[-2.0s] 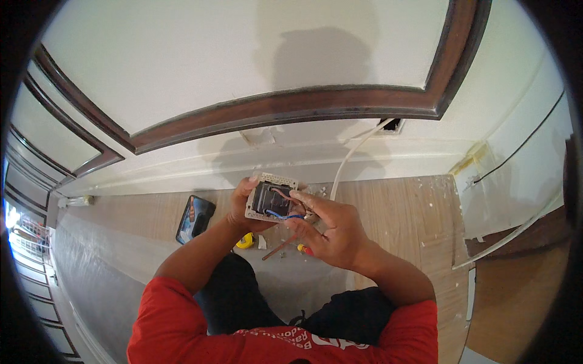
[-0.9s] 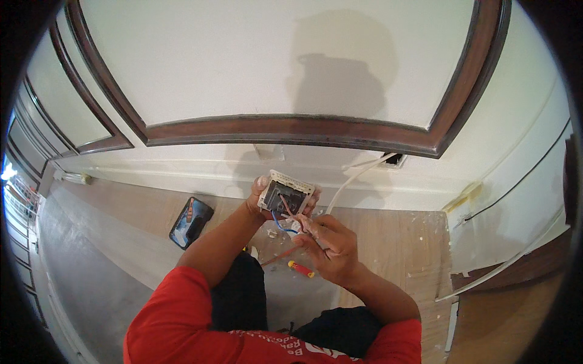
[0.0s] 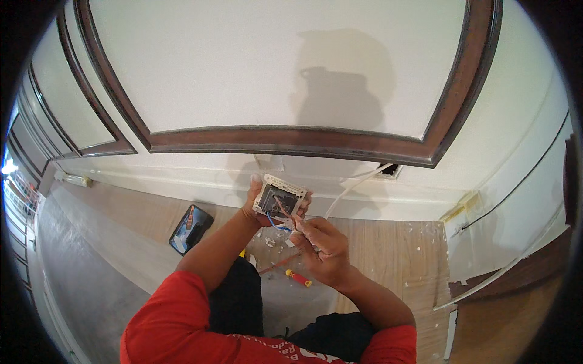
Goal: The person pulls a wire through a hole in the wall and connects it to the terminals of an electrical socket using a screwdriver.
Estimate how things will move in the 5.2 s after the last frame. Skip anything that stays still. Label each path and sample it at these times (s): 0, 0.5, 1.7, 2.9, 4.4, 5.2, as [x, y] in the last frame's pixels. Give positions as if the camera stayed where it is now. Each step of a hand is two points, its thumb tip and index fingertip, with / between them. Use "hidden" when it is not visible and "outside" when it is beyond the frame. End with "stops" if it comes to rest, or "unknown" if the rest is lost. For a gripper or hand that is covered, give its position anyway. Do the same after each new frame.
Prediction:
white and grey electrical socket: [280, 200] [280, 200] [266, 209] [301, 203] [412, 196] [419, 194]
white electrical cable: [337, 199] [335, 201] [324, 200] [332, 224] [339, 211] [336, 211]
left hand: [245, 174]/[308, 191] [248, 171]/[308, 192] [238, 217]/[293, 200] [278, 166]/[320, 196] [313, 209]/[324, 213] [312, 208]/[323, 215]
right hand: [295, 240]/[295, 219] [296, 237]/[298, 218] [295, 255]/[289, 240] [338, 199]/[343, 188] [405, 204]/[400, 206] [407, 207]/[401, 209]

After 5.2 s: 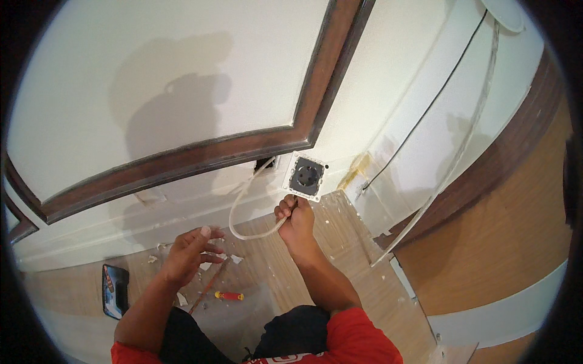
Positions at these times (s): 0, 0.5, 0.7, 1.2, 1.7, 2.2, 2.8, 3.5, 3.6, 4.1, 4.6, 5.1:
white and grey electrical socket: [306, 177] [287, 186] [272, 191] [265, 196] [267, 198] [267, 194] [270, 206] [269, 200] [266, 196] [262, 199] [264, 199] [258, 198]
white electrical cable: [231, 221] [234, 223] [232, 224] [236, 205] [234, 209] [246, 245] [259, 171] [263, 168] [234, 210] [231, 213] [230, 214] [229, 220]
left hand: [205, 229]/[219, 231] [214, 237]/[212, 222] [223, 244]/[202, 207] [262, 230]/[237, 165] [259, 231]/[237, 176] [262, 229]/[240, 176] [259, 237]/[244, 181] [263, 234]/[241, 182] [262, 231]/[238, 180] [261, 234]/[235, 181] [261, 233]/[237, 180] [257, 234]/[232, 177]
right hand: [299, 192]/[293, 197] [287, 193]/[283, 197] [276, 196]/[270, 195] [271, 197]/[266, 191] [273, 202]/[267, 197] [276, 200]/[267, 200] [272, 205]/[264, 197] [257, 215]/[257, 201] [264, 208]/[261, 197] [268, 205]/[260, 199] [269, 206]/[260, 194] [269, 201]/[257, 201]

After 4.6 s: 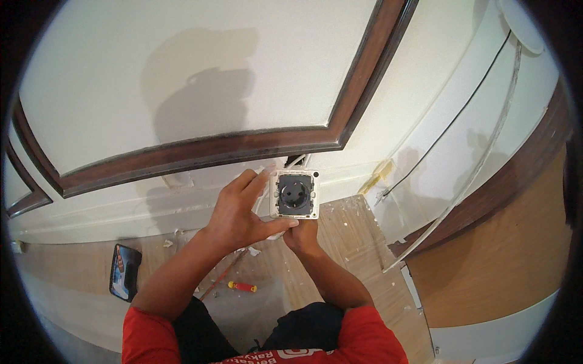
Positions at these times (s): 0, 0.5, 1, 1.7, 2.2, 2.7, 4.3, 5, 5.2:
white and grey electrical socket: [294, 194] [288, 193] [288, 195] [246, 208] [167, 237] [177, 224] [192, 217] [202, 227] [203, 225]
white electrical cable: [258, 206] [257, 212] [257, 210] [281, 172] [244, 202] [243, 199] [273, 182] [281, 185] [281, 176]
left hand: [290, 227]/[273, 173] [285, 227]/[267, 170] [282, 228]/[266, 173] [248, 242]/[231, 188] [183, 260]/[169, 216] [173, 240]/[185, 208] [172, 198]/[207, 204] [183, 207]/[222, 220] [186, 206]/[219, 216]
right hand: [296, 202]/[289, 190] [297, 197]/[286, 196] [297, 198]/[286, 198] [279, 204]/[264, 200] [197, 234]/[197, 221] [185, 215]/[188, 212] [223, 197]/[222, 189] [224, 191]/[225, 201] [231, 191]/[235, 193]

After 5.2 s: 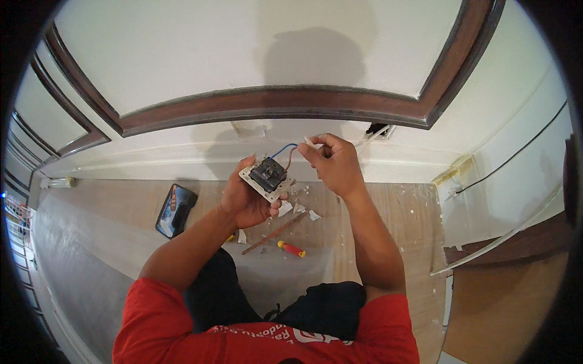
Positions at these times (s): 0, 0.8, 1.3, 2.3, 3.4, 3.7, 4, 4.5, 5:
white and grey electrical socket: [267, 177] [268, 175] [275, 174] [279, 177] [293, 175] [301, 174] [303, 176] [337, 184] [385, 221]
white electrical cable: [362, 142] [333, 199] [337, 198] [337, 198] [340, 196] [338, 192] [338, 193] [353, 203] [359, 191]
red and yellow screwdriver: [290, 248] [290, 248] [290, 248] [290, 248] [290, 248] [290, 248] [290, 248] [290, 248] [311, 261]
left hand: [252, 155]/[285, 172] [259, 150]/[290, 168] [268, 150]/[298, 170] [269, 153]/[302, 170] [282, 151]/[315, 169] [292, 150]/[323, 171] [296, 152]/[325, 174] [327, 157]/[353, 183] [388, 216]/[385, 231]
right hand: [304, 147]/[309, 151] [313, 146]/[319, 155] [325, 150]/[328, 144] [327, 147]/[328, 149] [338, 149]/[339, 158] [351, 154]/[356, 169] [354, 160]/[359, 175] [391, 206]/[384, 205] [295, 260]/[297, 249]

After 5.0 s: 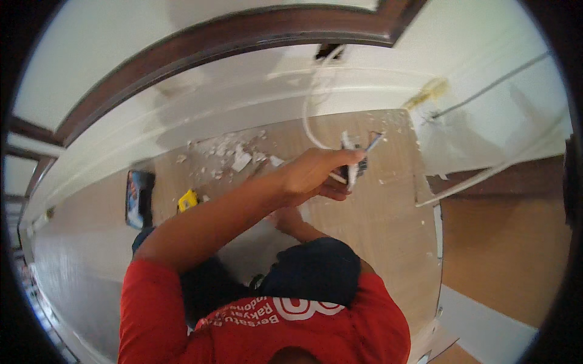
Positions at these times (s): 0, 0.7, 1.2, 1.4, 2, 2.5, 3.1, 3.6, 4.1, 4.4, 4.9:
white and grey electrical socket: [353, 162] [342, 177] [340, 167] [345, 167] [349, 157] stops
white electrical cable: [307, 129] [306, 114] [297, 111] stops
red and yellow screwdriver: [284, 212] [324, 220] [325, 221] [325, 219] [332, 209] [309, 185] [314, 184] [344, 161] [337, 148] [337, 153] [349, 152]
left hand: [356, 152]/[357, 170] [350, 196]/[334, 165] [343, 182]/[328, 154] [342, 180]/[331, 153] [325, 154]/[320, 145] [299, 159]/[303, 162] [312, 158]/[316, 164] [333, 159]/[341, 150] [334, 159]/[347, 147] [329, 160]/[341, 150] [338, 152]/[350, 143]
right hand: [269, 214]/[268, 201] [323, 234]/[326, 228] [315, 233]/[325, 232] [315, 232]/[325, 232] [323, 220]/[323, 221] [317, 187]/[299, 186] [323, 180]/[307, 180] [341, 178]/[341, 163] [334, 167]/[350, 149] [331, 170]/[348, 150] [354, 161]/[353, 150]

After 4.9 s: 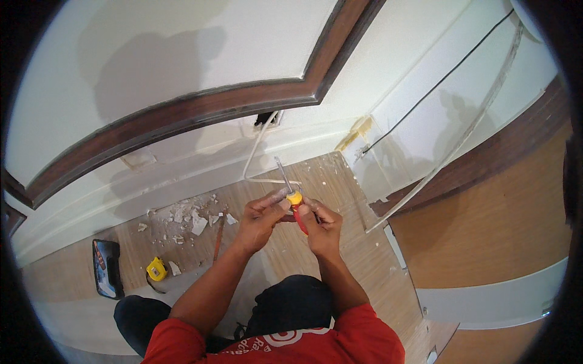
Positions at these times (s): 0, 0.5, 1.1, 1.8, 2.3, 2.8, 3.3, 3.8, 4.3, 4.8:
red and yellow screwdriver: [296, 203] [294, 209] [274, 228] [271, 232] [266, 235] [267, 249] [270, 247] [274, 252] [276, 257] [221, 236]
left hand: [286, 204]/[294, 194] [282, 201]/[290, 194] [263, 212]/[267, 219] [266, 222]/[266, 228] [263, 223]/[266, 232] [230, 245]/[220, 239] [128, 250]/[124, 249] [123, 277]/[96, 270] [127, 294]/[115, 281] [123, 296]/[117, 290]
right hand: [300, 209]/[298, 200] [306, 208]/[289, 205] [279, 235]/[274, 234] [276, 235]/[275, 235] [273, 236]/[267, 244] [264, 253]/[270, 248] [271, 252]/[275, 248] [277, 263]/[279, 250] [280, 267]/[280, 254] [236, 238]/[230, 230]

